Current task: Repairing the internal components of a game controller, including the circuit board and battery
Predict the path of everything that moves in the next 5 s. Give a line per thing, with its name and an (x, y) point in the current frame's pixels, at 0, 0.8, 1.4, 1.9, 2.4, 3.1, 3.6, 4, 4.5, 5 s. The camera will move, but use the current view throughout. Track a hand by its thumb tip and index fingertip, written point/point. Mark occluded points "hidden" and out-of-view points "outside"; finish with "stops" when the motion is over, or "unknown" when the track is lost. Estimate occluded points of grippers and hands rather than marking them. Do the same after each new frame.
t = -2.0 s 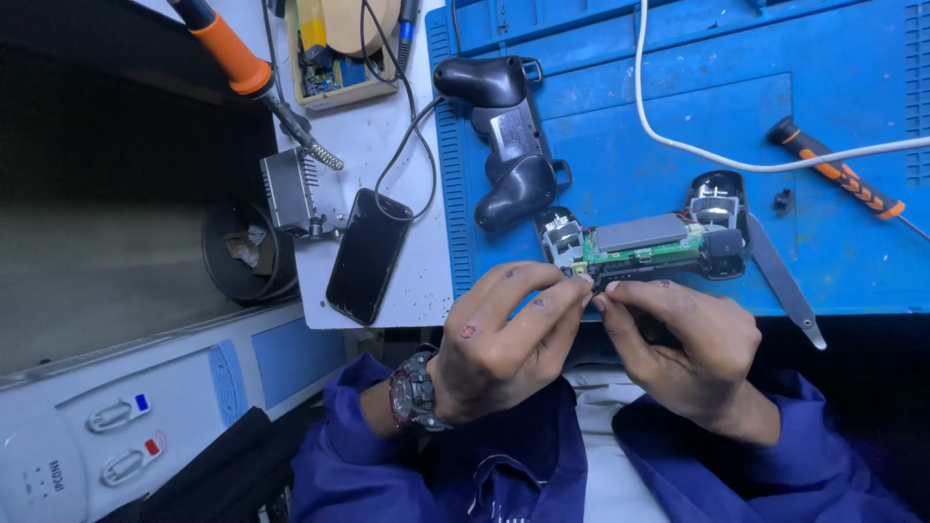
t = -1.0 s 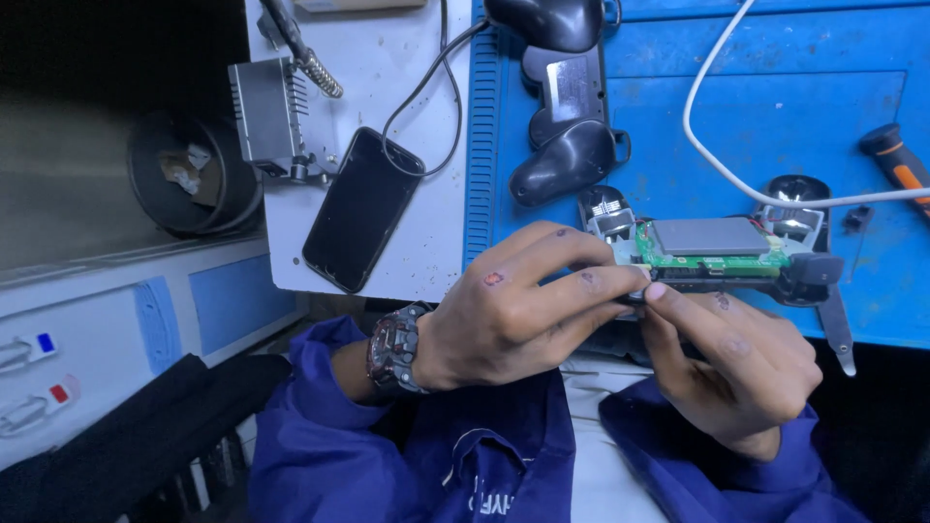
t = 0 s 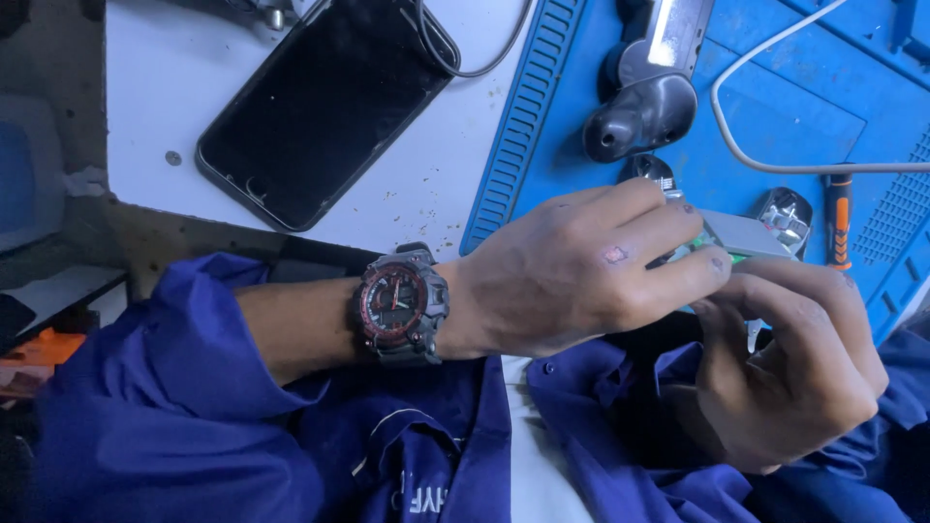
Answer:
opened game controller with green circuit board: (734, 240) (760, 256) (783, 260) (752, 273) (739, 268) (723, 260) (721, 255) (730, 257) (725, 253) (724, 250)
small black shoulder button: hidden hidden (691, 299) (688, 332) (690, 343) (696, 347) (680, 343) (686, 342) (681, 343) (674, 342)
left hand: (694, 245)/(699, 254) (724, 262)/(728, 273) (701, 286)/(765, 261) (682, 315)/(754, 281) (709, 356)/(729, 285) (672, 343)/(685, 280) (665, 342)/(679, 277) (675, 341)/(679, 279) (666, 339)/(671, 276) (666, 335)/(672, 269)
right hand: (702, 277)/(719, 282) (685, 329)/(759, 337) (650, 342)/(717, 306) (665, 335)/(714, 322) (672, 354)/(704, 324) (678, 360)/(712, 333) (665, 361)/(699, 337) (668, 360)/(707, 339) (667, 363)/(700, 340) (660, 366)/(691, 345)

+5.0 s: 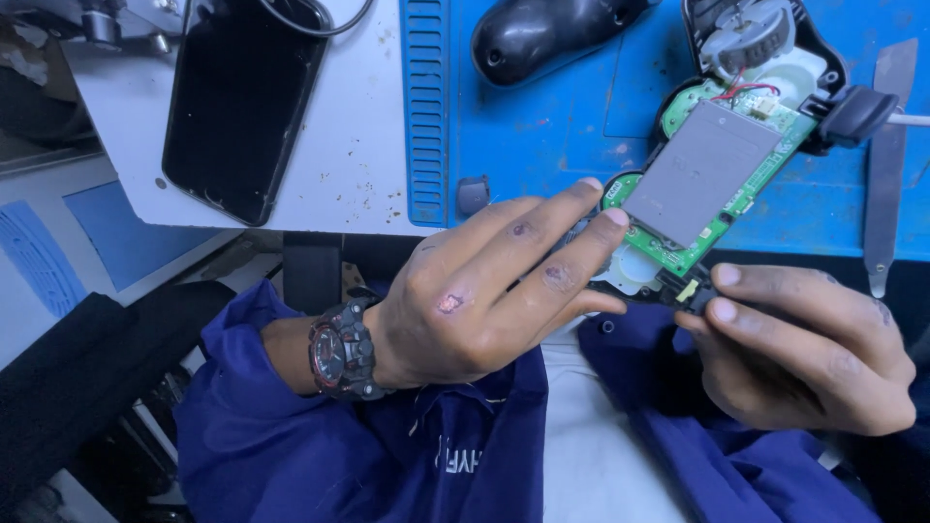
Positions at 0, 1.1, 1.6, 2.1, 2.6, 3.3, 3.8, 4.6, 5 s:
opened game controller with green circuit board: (705, 177) (688, 185) (679, 186) (671, 183) (670, 185) (674, 169) (671, 168) (709, 188) (697, 191)
small black shoulder button: (702, 299) (697, 298) (690, 296) (684, 294) (678, 293) (712, 288) (715, 284) (720, 305) (723, 312)
left hand: (636, 300)/(616, 218) (614, 303)/(602, 223) (602, 305)/(597, 222) (597, 304)/(595, 217) (598, 295)/(590, 215) (619, 288)/(589, 203) (609, 302)/(590, 204) (619, 320)/(617, 183) (614, 323)/(616, 188)
right hand: (687, 330)/(722, 304) (680, 321)/(708, 306) (679, 322)/(697, 301) (686, 318)/(692, 306) (696, 303)/(684, 307) (727, 310)/(716, 295) (699, 343)/(728, 303) (705, 316)/(739, 313) (719, 335)/(743, 321)

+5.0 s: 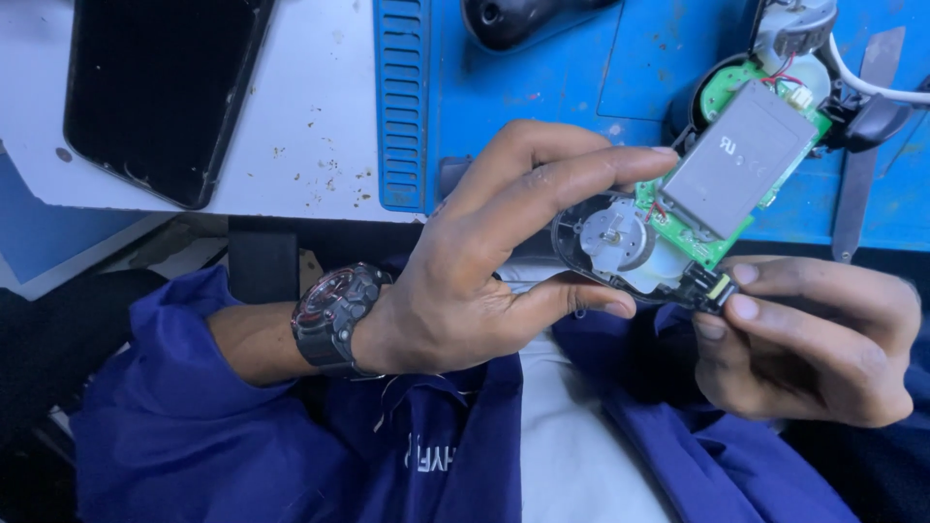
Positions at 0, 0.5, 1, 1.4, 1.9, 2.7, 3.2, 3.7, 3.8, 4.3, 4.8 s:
opened game controller with green circuit board: (741, 163) (732, 163) (731, 163) (742, 163) (731, 165) (705, 160) (735, 156) (754, 171) (758, 173) (759, 182) (757, 187)
small black shoulder button: (725, 293) (722, 291) (719, 289) (716, 288) (715, 288) (712, 284) (720, 289) (701, 300) (700, 300) (690, 299) (680, 299)
left hand: (637, 308)/(649, 159) (629, 310)/(643, 160) (623, 309)/(644, 160) (632, 305)/(648, 171) (627, 300)/(646, 179) (617, 309)/(616, 183) (628, 307)/(628, 174) (634, 293)/(639, 182) (632, 292)/(641, 182) (637, 292)/(651, 193) (634, 292)/(643, 189)
right hand: (719, 317)/(746, 302) (700, 307)/(734, 301) (696, 308)/(725, 297) (719, 317)/(726, 289) (696, 306)/(718, 294) (728, 291)/(716, 296) (686, 319)/(741, 304) (723, 318)/(721, 308) (725, 309)/(720, 310) (707, 293)/(702, 304) (686, 294)/(696, 291)

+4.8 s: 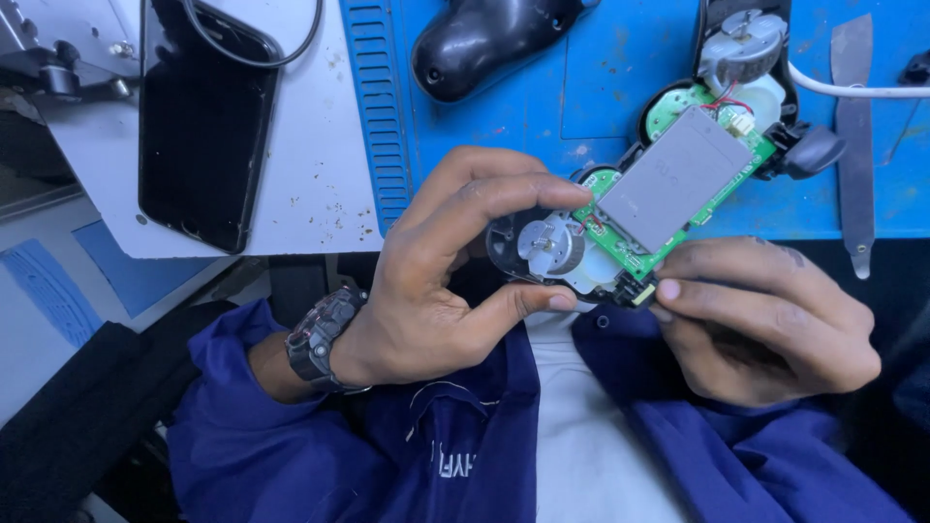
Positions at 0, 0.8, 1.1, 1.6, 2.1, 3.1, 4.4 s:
opened game controller with green circuit board: (679, 183) (696, 181) (689, 176) (673, 172) (653, 182) (594, 182) (605, 184)
small black shoulder button: (650, 296) (629, 290) (611, 284) (588, 281) (585, 287) (612, 282) (614, 285)
left hand: (580, 292)/(571, 195) (580, 294)/(565, 192) (626, 338)/(556, 212) (587, 260)/(600, 249) (550, 248)/(577, 224) (525, 239)/(535, 230) (557, 239)/(555, 232)
right hand: (656, 291)/(663, 287) (612, 308)/(655, 259) (604, 296)/(640, 254) (587, 285)/(621, 268) (612, 315)/(604, 274) (613, 290)/(632, 294) (590, 306)/(656, 294)

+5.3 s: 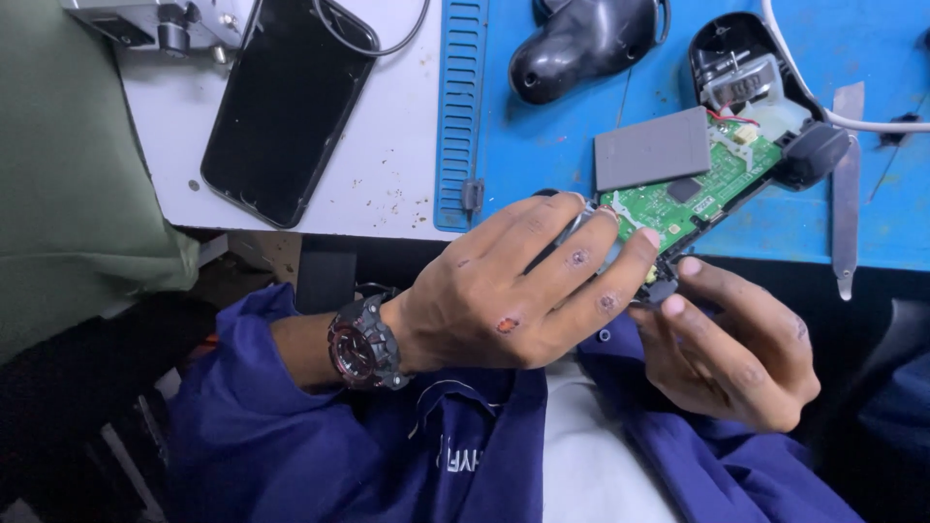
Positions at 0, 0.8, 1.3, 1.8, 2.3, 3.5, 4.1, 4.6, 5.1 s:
opened game controller with green circuit board: (680, 189) (688, 196) (690, 198) (702, 191) (757, 190) (845, 113) (749, 157) stops
small black shoulder button: (660, 291) (656, 293) (656, 295) (638, 276) hidden hidden hidden hidden hidden
small black shoulder button: (897, 128) (897, 128) (897, 128) (897, 128) (897, 128) (896, 226) (828, 272) (800, 291) (852, 313)
left hand: (638, 248)/(647, 236) (650, 248)/(654, 240) (652, 264)/(658, 241) (601, 228)/(642, 219) (735, 344)/(785, 259) (819, 203)/(884, 176) (881, 225)/(929, 158) (872, 265)/(849, 267) (890, 265)/(842, 289)
right hand: (644, 300)/(680, 310) (643, 301)/(676, 304) (640, 312)/(725, 343) (796, 263)/(873, 270) (892, 225)/outside (898, 214)/outside (835, 273)/(837, 252) (792, 298)/(852, 273) (813, 325)/(856, 312)

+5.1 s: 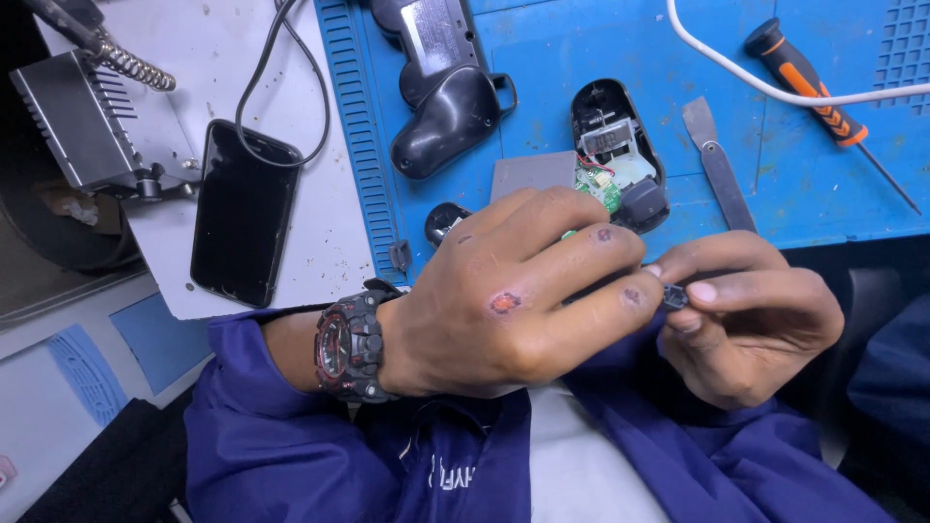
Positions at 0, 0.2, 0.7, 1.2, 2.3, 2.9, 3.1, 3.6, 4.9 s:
opened game controller with green circuit board: (570, 180) (570, 180) (596, 159) (598, 125) (583, 125) (580, 109) (584, 107) (576, 106) (585, 204)
small black shoulder button: (674, 296) (669, 300) (700, 226) (655, 216) (650, 212) (644, 209) (641, 210) (645, 215) (621, 204)
left hand: (643, 256)/(633, 280) (647, 271)/(616, 297) (620, 179)/(670, 163) (604, 184)/(649, 174) (612, 213)/(648, 167) (597, 194)/(624, 183) (589, 216)/(628, 178) (552, 203)/(622, 170) (560, 222)/(612, 145)
right hand: (681, 310)/(708, 292) (671, 312)/(704, 293) (679, 234)/(713, 241) (640, 221)/(673, 230) (640, 225)/(665, 218) (641, 214)/(657, 211) (639, 216)/(661, 216) (668, 192)/(657, 204) (642, 173)/(640, 185)

